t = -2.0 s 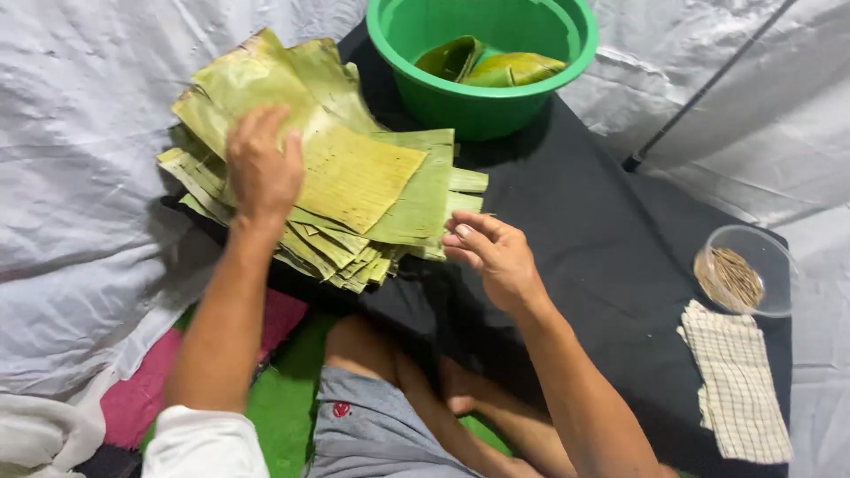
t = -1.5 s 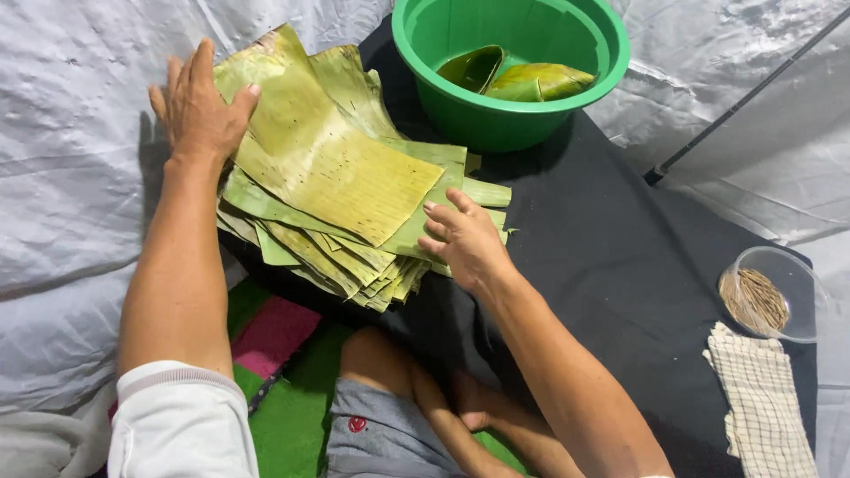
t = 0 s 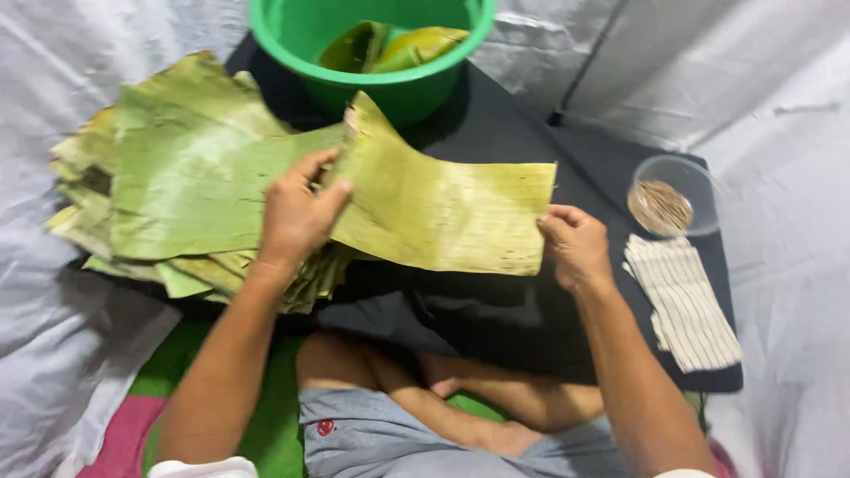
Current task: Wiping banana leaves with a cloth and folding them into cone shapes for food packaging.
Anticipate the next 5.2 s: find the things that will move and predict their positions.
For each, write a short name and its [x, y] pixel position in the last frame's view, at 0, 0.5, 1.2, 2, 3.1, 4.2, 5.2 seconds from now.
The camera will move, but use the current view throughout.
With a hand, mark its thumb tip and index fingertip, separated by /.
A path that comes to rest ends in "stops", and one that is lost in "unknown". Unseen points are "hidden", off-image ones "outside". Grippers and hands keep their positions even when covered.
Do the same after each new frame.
yellow-green banana leaf piece: [438, 210] [527, 254] [533, 258] stops
white checkered cloth: [681, 303] [681, 303] [668, 297] [656, 273] [615, 266] [612, 262] [582, 257]
left hand: [344, 188]/[335, 153] [457, 241]/[467, 224] [456, 246]/[457, 228] [461, 238]/[465, 229] [459, 247]/[457, 225] stops
right hand: [539, 218]/[544, 208] [626, 265]/[637, 256] [690, 284]/[691, 295] [683, 263]/[678, 264] [607, 255]/[606, 238] [596, 250]/[601, 233] [556, 251]/[571, 231]

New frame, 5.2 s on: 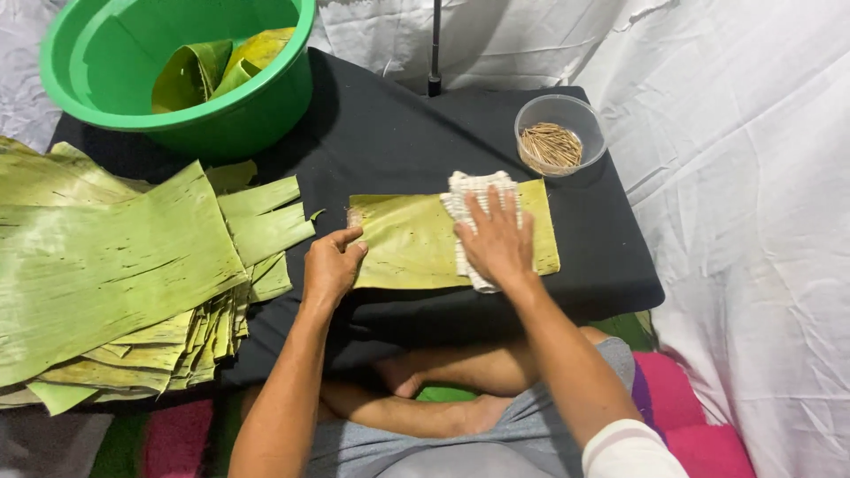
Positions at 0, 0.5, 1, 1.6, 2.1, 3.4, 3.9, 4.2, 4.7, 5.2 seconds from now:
white checkered cloth: [483, 223] [529, 222] [558, 214] [581, 215] [581, 215] [581, 212] [434, 222] [381, 241] [493, 217] [394, 232]
left hand: [363, 250]/[360, 231] [349, 262]/[368, 233] [355, 264]/[364, 259] [363, 272]/[369, 265] [349, 254]/[350, 245] [348, 235]/[334, 204] [347, 235]/[332, 207] [344, 237]/[328, 203] [350, 235]/[345, 226] [356, 229]/[353, 218]
right hand: [461, 225]/[472, 199] [517, 214]/[514, 196] [573, 203]/[565, 189] [537, 271]/[546, 234] [582, 219]/[578, 217] [582, 222]/[582, 207] [435, 206]/[441, 194] [354, 239]/[350, 214] [481, 214]/[471, 191] [378, 218]/[373, 200]

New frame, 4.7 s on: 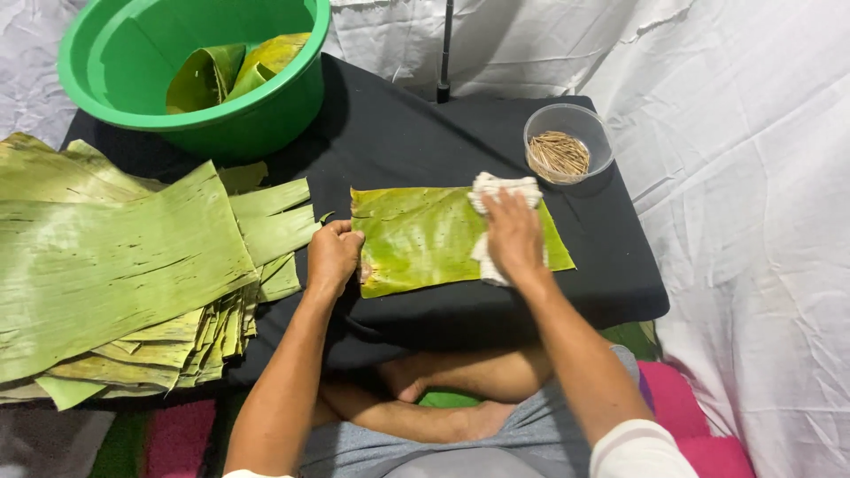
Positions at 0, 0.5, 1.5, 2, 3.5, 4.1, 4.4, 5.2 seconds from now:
yellow-green banana leaf piece: [457, 235] [464, 228] [460, 232] [466, 230] [447, 226] [477, 183] [451, 241] [449, 242]
white checkered cloth: [503, 223] [407, 235] [531, 221] [441, 215] [594, 234] stops
left hand: [361, 237]/[357, 227] [368, 231]/[365, 220] [368, 235]/[363, 222] [369, 233]/[363, 222] [331, 201]/[327, 195] [363, 213]/[370, 208] [370, 247]/[362, 231] [441, 259]/[439, 238]
right hand: [491, 220]/[481, 197] [389, 221]/[385, 203] [483, 222]/[492, 196] [437, 207]/[427, 193] [427, 251]/[400, 223] [540, 190]/[532, 178] [532, 226]/[529, 215] [515, 218]/[517, 202]

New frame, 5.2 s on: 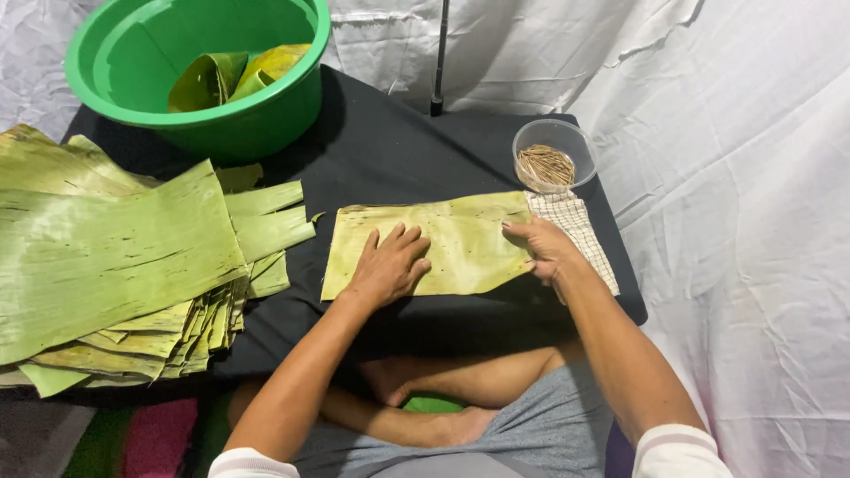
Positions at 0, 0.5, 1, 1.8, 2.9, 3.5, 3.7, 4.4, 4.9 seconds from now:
yellow-green banana leaf piece: [438, 247] [424, 249] [431, 256] [437, 256] [447, 283] [437, 285] [435, 289] [434, 287] [436, 278]
left hand: [430, 262]/[429, 242] [424, 219]/[425, 207] [436, 213]/[446, 205] [421, 210]/[430, 207] [430, 266]/[442, 259] [418, 257]/[432, 257] [418, 262]/[430, 261] [432, 264]/[440, 239] [416, 241]/[429, 225]
right hand: [504, 226]/[507, 211] [485, 262]/[470, 249] [482, 274]/[469, 263] [532, 231]/[518, 233] [529, 224]/[525, 236] [481, 283]/[465, 229] [453, 255]/[438, 231] [467, 257]/[448, 229] [466, 241]/[450, 226]

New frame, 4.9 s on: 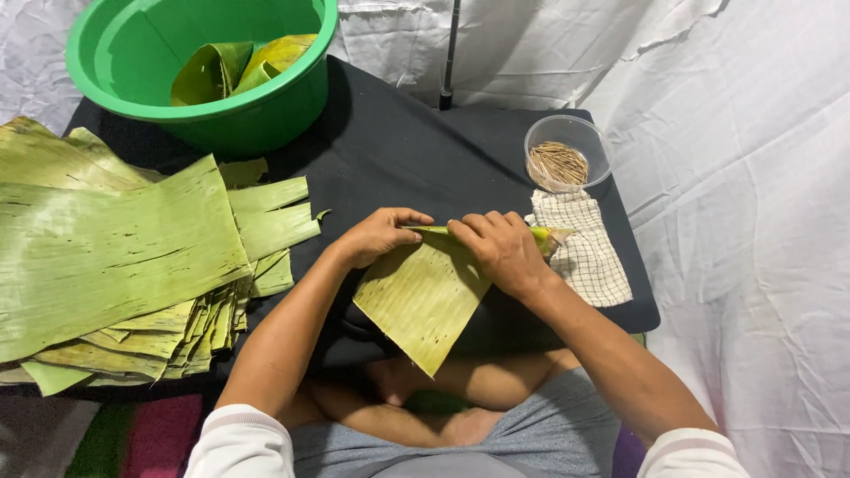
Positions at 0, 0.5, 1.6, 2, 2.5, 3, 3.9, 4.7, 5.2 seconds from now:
yellow-green banana leaf piece: [436, 276] [440, 278] [448, 285] [465, 281] [466, 208] [471, 189] [418, 250] [424, 245] [427, 256]
left hand: [417, 239]/[430, 222] [419, 240]/[424, 226] [425, 261]/[430, 253] [450, 272]/[457, 254] [457, 245]/[431, 203] [460, 278]/[447, 220] [421, 265]/[420, 187] [400, 240]/[388, 195] [398, 226]/[384, 207]
right hand: [467, 240]/[451, 224] [451, 276]/[451, 244] [474, 256]/[449, 240] [460, 259]/[446, 236] [501, 262]/[499, 238] [457, 242]/[479, 217] [457, 277]/[438, 237] [482, 256]/[480, 234] [466, 264]/[455, 261]

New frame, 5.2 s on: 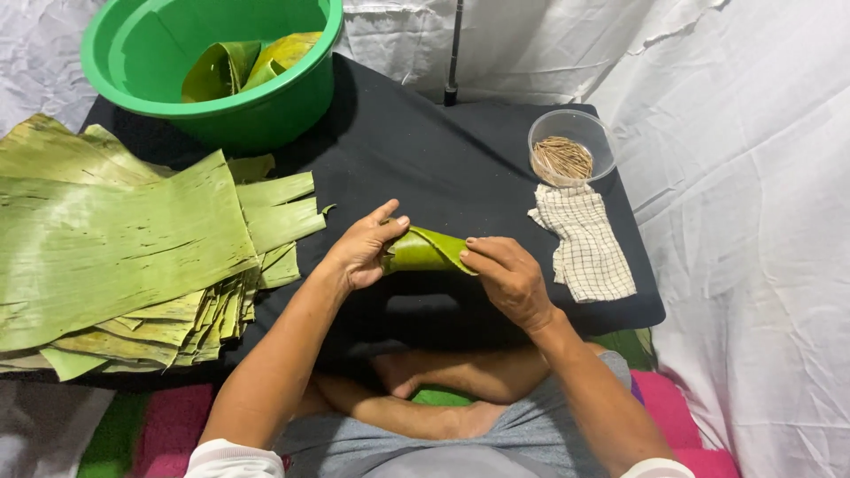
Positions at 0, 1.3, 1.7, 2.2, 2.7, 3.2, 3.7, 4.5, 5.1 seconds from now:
yellow-green banana leaf piece: [432, 250] [445, 258] [442, 261] [444, 256] [444, 247] [447, 240] [455, 235] [488, 221] [487, 223]
left hand: [403, 220]/[389, 202] [434, 255]/[418, 215] [439, 254]/[420, 216] [436, 244]/[413, 211] [440, 245]/[405, 203] [444, 245]/[409, 196] [455, 241]/[418, 191] [482, 228]/[446, 179] [483, 229]/[448, 182]
right hand: [470, 257]/[459, 254] [466, 256]/[458, 246] [458, 259]/[451, 248] [452, 252]/[447, 239] [455, 263]/[453, 241] [452, 249]/[471, 220] [453, 245]/[473, 219] [559, 165]/[550, 164] [555, 166]/[552, 165]

